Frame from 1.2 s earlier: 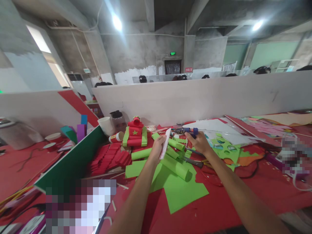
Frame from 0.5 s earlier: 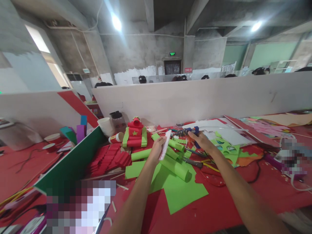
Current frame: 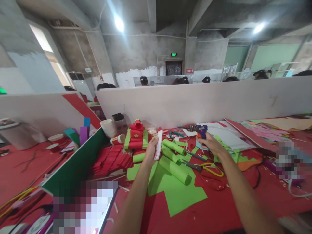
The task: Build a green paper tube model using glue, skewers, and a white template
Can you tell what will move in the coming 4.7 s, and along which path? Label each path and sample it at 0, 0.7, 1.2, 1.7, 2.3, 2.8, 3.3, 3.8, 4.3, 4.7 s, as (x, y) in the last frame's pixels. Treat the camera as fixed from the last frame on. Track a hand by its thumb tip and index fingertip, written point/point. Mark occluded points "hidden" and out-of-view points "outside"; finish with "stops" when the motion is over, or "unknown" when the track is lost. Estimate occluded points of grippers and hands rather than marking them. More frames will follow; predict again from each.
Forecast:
white paper template with red print: (166, 143) (167, 136) (171, 139) (178, 147) (176, 141) (165, 139) stops
blue hot glue gun: (199, 129) (197, 126) (196, 128) (195, 129) (195, 129) (195, 131) (192, 132) stops
right hand: (195, 138)/(200, 138) (187, 137)/(191, 135) (185, 137)/(190, 138) (187, 140)/(189, 137) (186, 136)/(186, 136) (193, 133)/(190, 138) (189, 135)/(192, 144) stops

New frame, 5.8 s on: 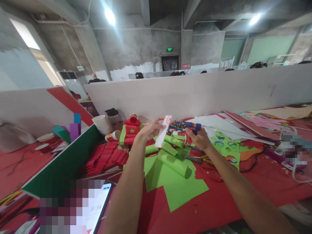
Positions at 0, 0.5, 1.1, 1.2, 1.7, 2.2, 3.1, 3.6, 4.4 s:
blue hot glue gun: (188, 125) (186, 127) (186, 127) (188, 126) (186, 127) (186, 127) (185, 129) (184, 131) (183, 132)
right hand: (186, 129)/(188, 135) (185, 131)/(188, 137) (184, 132)/(187, 137) (186, 130)/(187, 136) (185, 131)/(185, 134) (184, 132)/(185, 135) (183, 133)/(184, 136) (183, 136)/(183, 138) (181, 138)/(183, 140)

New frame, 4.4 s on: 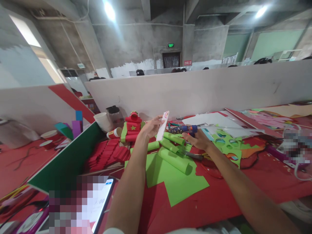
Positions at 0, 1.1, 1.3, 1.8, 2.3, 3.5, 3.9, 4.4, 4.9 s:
white paper template with red print: (162, 126) (161, 126) (161, 126) (162, 126) hidden (162, 127) (161, 131) (162, 137) (165, 138)
blue hot glue gun: (184, 129) (184, 132) (183, 133) (185, 132) (185, 127) (201, 113) (199, 120) (197, 129) hidden
right hand: (182, 135)/(184, 137) (181, 137)/(181, 138) (181, 138)/(180, 138) (183, 137)/(182, 137) (183, 133)/(186, 137) (198, 124)/(199, 119) (199, 129)/(199, 127) (196, 135)/(200, 135) (182, 133)/(180, 131)

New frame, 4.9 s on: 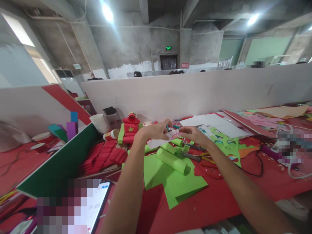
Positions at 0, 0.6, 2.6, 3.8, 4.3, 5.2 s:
white paper template with red print: (163, 139) (169, 136) (177, 126) (178, 130) (178, 131) (177, 133)
green paper tube: (148, 149) (148, 149) hidden (157, 137) (158, 138) (163, 138)
right hand: (180, 134)/(178, 132) (179, 135)/(179, 136) (188, 128)/(189, 129) (188, 130)/(188, 131) (188, 131)/(188, 132) (181, 134)/(183, 136)

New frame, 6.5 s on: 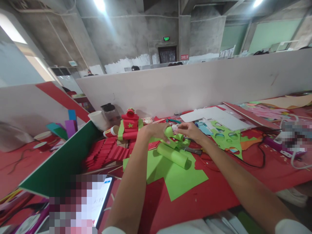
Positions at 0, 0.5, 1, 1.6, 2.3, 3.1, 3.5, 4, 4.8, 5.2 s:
green paper tube: (167, 133) (168, 133) (168, 132) (166, 123) (168, 121) (172, 118) (172, 116) (177, 125) (181, 121) (181, 122)
left hand: (170, 144)/(172, 131) (173, 145)/(175, 133) (172, 143)/(174, 131) (150, 110)/(156, 116) (153, 105)/(164, 112) (156, 116)/(159, 111) (155, 109)/(159, 108) (173, 131)/(176, 123) (179, 132)/(179, 128) (178, 137)/(176, 135)
right hand: (176, 130)/(175, 132) (173, 131)/(174, 132) (174, 130)/(174, 131) (181, 124)/(181, 124) (181, 124)/(180, 122) (185, 121)/(185, 120) (185, 121)/(185, 121) (183, 124)/(184, 127) (180, 121)/(180, 119) (180, 122)/(181, 120)

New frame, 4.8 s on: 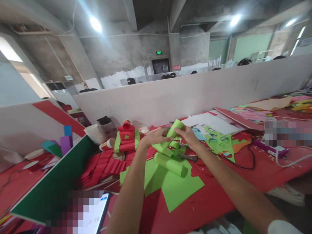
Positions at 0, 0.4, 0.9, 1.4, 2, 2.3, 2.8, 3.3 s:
green paper tube: (175, 129) (175, 130) (175, 131) (175, 131) (173, 131) (173, 132) (175, 126) (179, 125)
left hand: (173, 140)/(174, 136) (173, 145)/(171, 143) (173, 147)/(170, 144) (171, 141)/(170, 137) (171, 137)/(174, 129) (169, 135)/(174, 127) (170, 138)/(170, 129) (171, 132)/(171, 129)
right hand: (174, 130)/(174, 128) (174, 131)/(175, 128) (174, 131)/(174, 129) (173, 133)/(174, 129) (171, 137)/(171, 126) (170, 138)/(170, 127) (179, 127)/(181, 118) (185, 122)/(188, 119)

